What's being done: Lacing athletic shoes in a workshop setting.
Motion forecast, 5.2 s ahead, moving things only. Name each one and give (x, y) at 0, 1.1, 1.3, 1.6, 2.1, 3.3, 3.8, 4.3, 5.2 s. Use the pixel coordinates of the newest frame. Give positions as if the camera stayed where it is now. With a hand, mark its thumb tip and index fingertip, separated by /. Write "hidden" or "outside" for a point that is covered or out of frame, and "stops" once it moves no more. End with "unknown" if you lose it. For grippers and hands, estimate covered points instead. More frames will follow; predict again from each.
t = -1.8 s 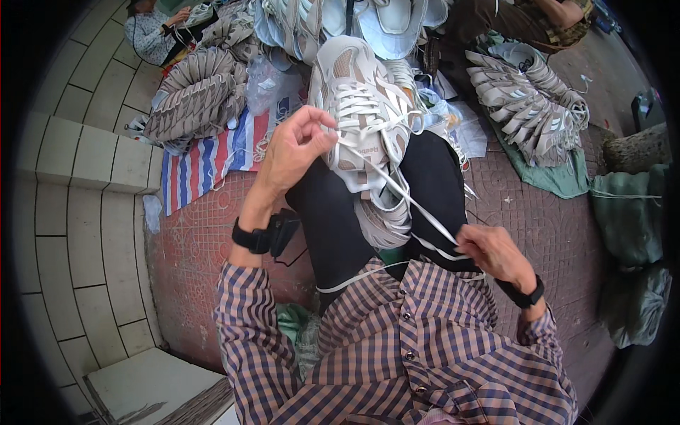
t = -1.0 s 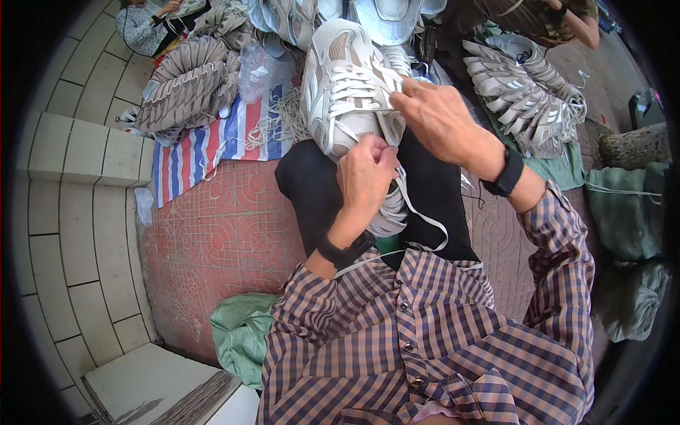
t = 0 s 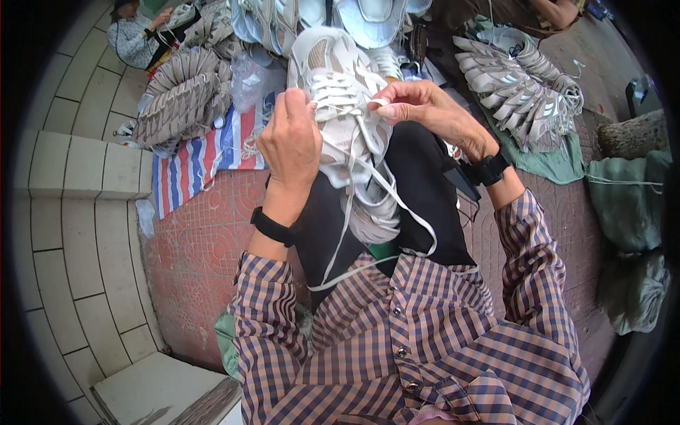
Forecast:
flat white shoelace: (348, 115) (342, 123) (342, 122) (342, 122) (339, 122) (334, 115) (317, 120) (329, 112) (334, 110)
left hand: (309, 104)/(304, 104) (313, 123)/(302, 122) (298, 109)/(289, 112) (186, 162)/(195, 166) (255, 161)/(258, 151) (314, 131)/(312, 128) (139, 165)/(142, 144) (301, 138)/(300, 134) (296, 145)/(293, 129)
right hand: (382, 112)/(378, 116) (418, 183)/(409, 189) (457, 184)/(433, 173) (506, 132)/(486, 135) (406, 127)/(403, 132) (379, 133)/(372, 124) (353, 187)/(340, 179) (334, 155)/(329, 134) (325, 143)/(326, 143)

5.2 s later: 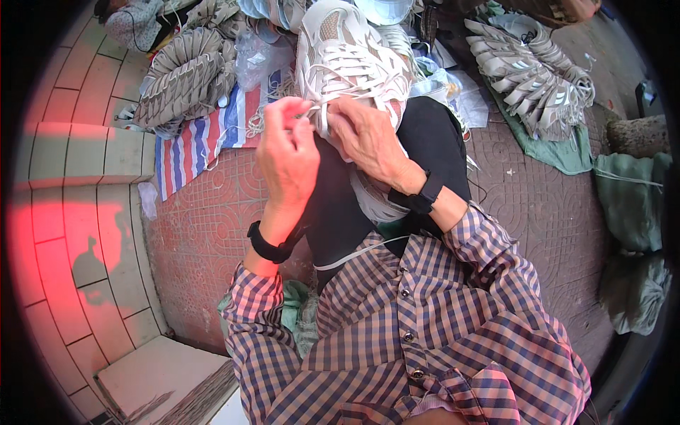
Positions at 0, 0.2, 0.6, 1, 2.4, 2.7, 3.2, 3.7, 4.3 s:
bundle of white and beige shoe uppers: (356, 96) (357, 100) (362, 99) (362, 99) (355, 105) (363, 110) (375, 134) (370, 132) (372, 123)
flat white shoelace: (345, 85) (353, 89) (355, 96) (357, 92) hidden hidden hidden hidden hidden
left hand: (305, 120)/(303, 103) (326, 107)/(321, 92) (306, 101)/(304, 86) (327, 125)/(323, 114) (310, 100)/(303, 83) (297, 48)/(306, 56) (285, 92)/(270, 87) (425, 212)/(440, 192) (338, 136)/(328, 91)
right hand: (335, 118)/(336, 118) (349, 176)/(349, 173) (389, 168)/(377, 180) (406, 141)/(401, 128) (383, 120)/(363, 108) (418, 172)/(402, 158) (451, 175)/(435, 153) (454, 145)/(443, 135) (409, 118)/(408, 98)

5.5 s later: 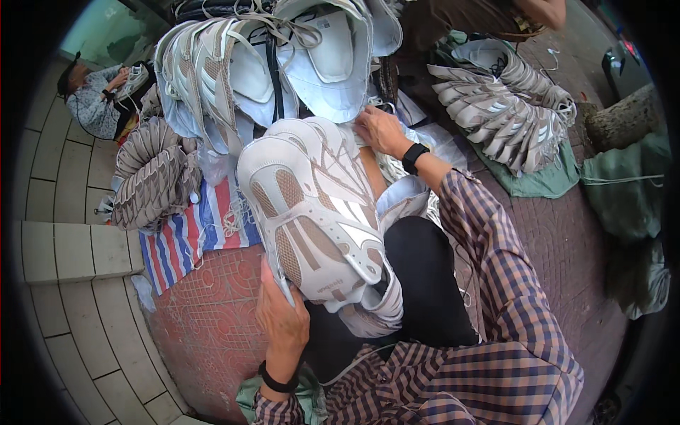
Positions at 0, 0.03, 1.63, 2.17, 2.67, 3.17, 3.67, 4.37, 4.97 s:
bundle of white and beige shoe uppers: (324, 228) (324, 226) (333, 211) (333, 211) (330, 218) (333, 221) (330, 224) (323, 230) (321, 238)
flat white shoelace: hidden hidden (358, 316) (391, 334) (388, 350) (390, 348) (391, 344) (391, 345) (388, 340)
left hand: (289, 285)/(262, 256) (290, 285)/(262, 255) (192, 389)/(194, 384) (223, 334)/(225, 331) (302, 241)/(265, 210) (301, 243)/(275, 209) (301, 240)/(274, 205) (281, 207)/(269, 193) (261, 204)/(256, 201)
right hand: (358, 125)/(360, 121) (358, 125)/(361, 121) (562, 149)/(553, 130) (435, 183)/(429, 172) (318, 192)/(320, 190) (308, 197)/(310, 198) (305, 186)/(299, 178) (323, 184)/(312, 166) (375, 246)/(380, 226)

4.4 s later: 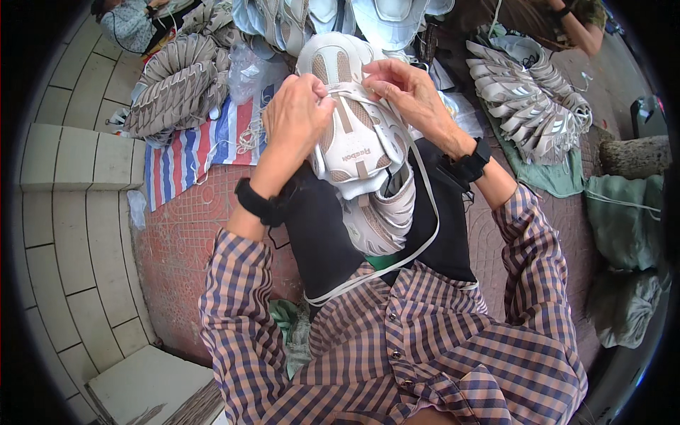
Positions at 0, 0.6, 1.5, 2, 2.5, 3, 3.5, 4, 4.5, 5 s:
flat white shoelace: (402, 263) (399, 258) (404, 90) (340, 241) (393, 189) (343, 93) (338, 99) stops
left hand: (325, 101)/(316, 88) (309, 92)/(304, 88) (194, 155)/(204, 150) (85, 335)/(78, 324) (92, 388)/(86, 379) (280, 196)/(286, 195) (359, 131)/(364, 137) stops
right hand: (374, 84)/(364, 72) (403, 158)/(409, 143) (596, 144)/(580, 113) (643, 185)/(644, 171) (634, 206)/(633, 194) (396, 95)/(390, 96) (366, 92)/(358, 91) (359, 91)/(360, 85) (362, 88)/(361, 78) (362, 89)/(359, 79)

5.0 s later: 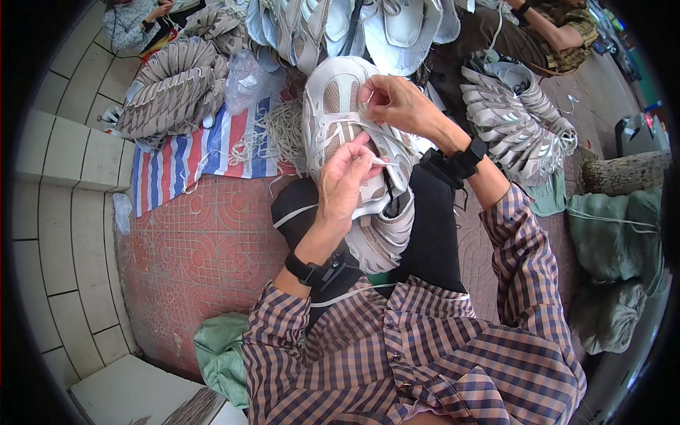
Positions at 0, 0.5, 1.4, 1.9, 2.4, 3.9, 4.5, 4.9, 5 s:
flat white shoelace: (345, 118) (342, 118) (328, 111) (334, 111) (343, 130) (318, 127) (338, 109) (338, 112) (344, 111)
left hand: (367, 154)/(373, 159) (350, 159)/(355, 158) (311, 118)/(308, 114) (322, 118)/(321, 104) (309, 146)/(311, 120) (290, 132)/(286, 103) (343, 129)/(344, 120) (349, 126)/(342, 129) (360, 144)/(355, 154)
right hand: (368, 112)/(366, 102) (366, 113)/(363, 97) (345, 110)/(348, 111) (341, 111)/(350, 112) (397, 181)/(374, 144) (332, 225)/(335, 214) (367, 119)/(358, 105) (371, 134)/(353, 117) (379, 136)/(360, 119)

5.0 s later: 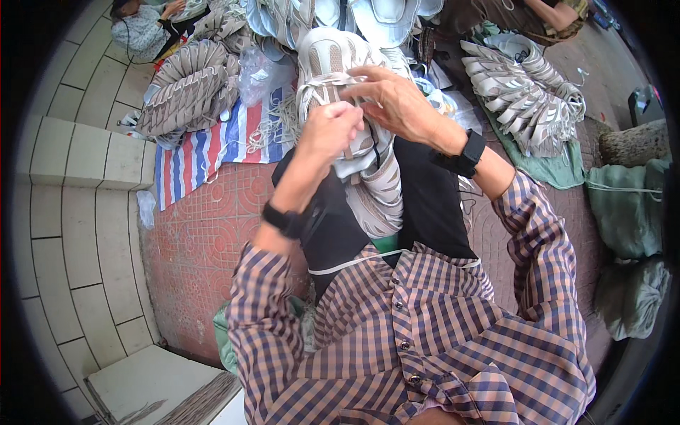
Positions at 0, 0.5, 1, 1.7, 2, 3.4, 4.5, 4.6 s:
flat white shoelace: (334, 81) (345, 79) (349, 78) (331, 178) (341, 181) (248, 228) (302, 110) (299, 106)
left hand: (353, 110)/(350, 121) (323, 93)/(323, 90) (343, 77)/(342, 73) (333, 239)/(344, 232) (359, 225)/(361, 218) unknown
right hand: (369, 100)/(349, 86) (360, 55)/(353, 57) (352, 68)/(346, 71) (357, 99)/(349, 107) (348, 228)/(346, 222) (343, 74)/(336, 60) (347, 88)/(349, 90) (351, 89)/(357, 90)

